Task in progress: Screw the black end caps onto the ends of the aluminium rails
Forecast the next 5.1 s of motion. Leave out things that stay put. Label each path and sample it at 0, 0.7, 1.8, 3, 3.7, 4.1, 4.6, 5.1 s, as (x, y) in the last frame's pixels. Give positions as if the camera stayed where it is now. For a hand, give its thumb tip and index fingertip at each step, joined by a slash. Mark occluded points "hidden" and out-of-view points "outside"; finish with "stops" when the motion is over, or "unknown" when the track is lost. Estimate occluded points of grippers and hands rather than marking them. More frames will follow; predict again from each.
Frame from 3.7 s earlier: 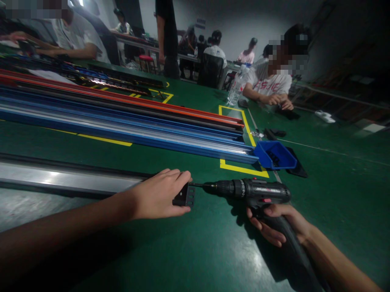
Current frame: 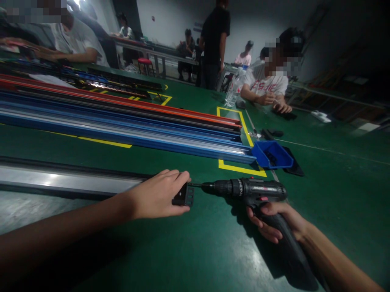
black-edged aluminium rail with end cap: (88, 183) (92, 182) (91, 182) (76, 180) (72, 180) (71, 182) (80, 180) (82, 179)
left hand: (185, 207)/(186, 187) (186, 208)/(186, 187) (186, 207)/(186, 187) (189, 190)/(190, 178) (178, 179)/(171, 185) stops

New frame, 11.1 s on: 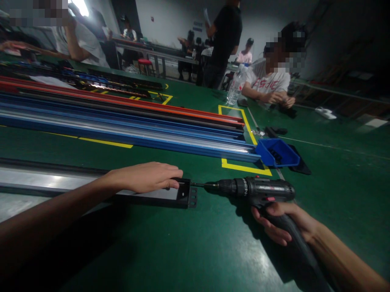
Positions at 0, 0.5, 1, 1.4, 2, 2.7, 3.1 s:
black-edged aluminium rail with end cap: (93, 182) (93, 182) (93, 182) (93, 182) (93, 182) (88, 183) (66, 183)

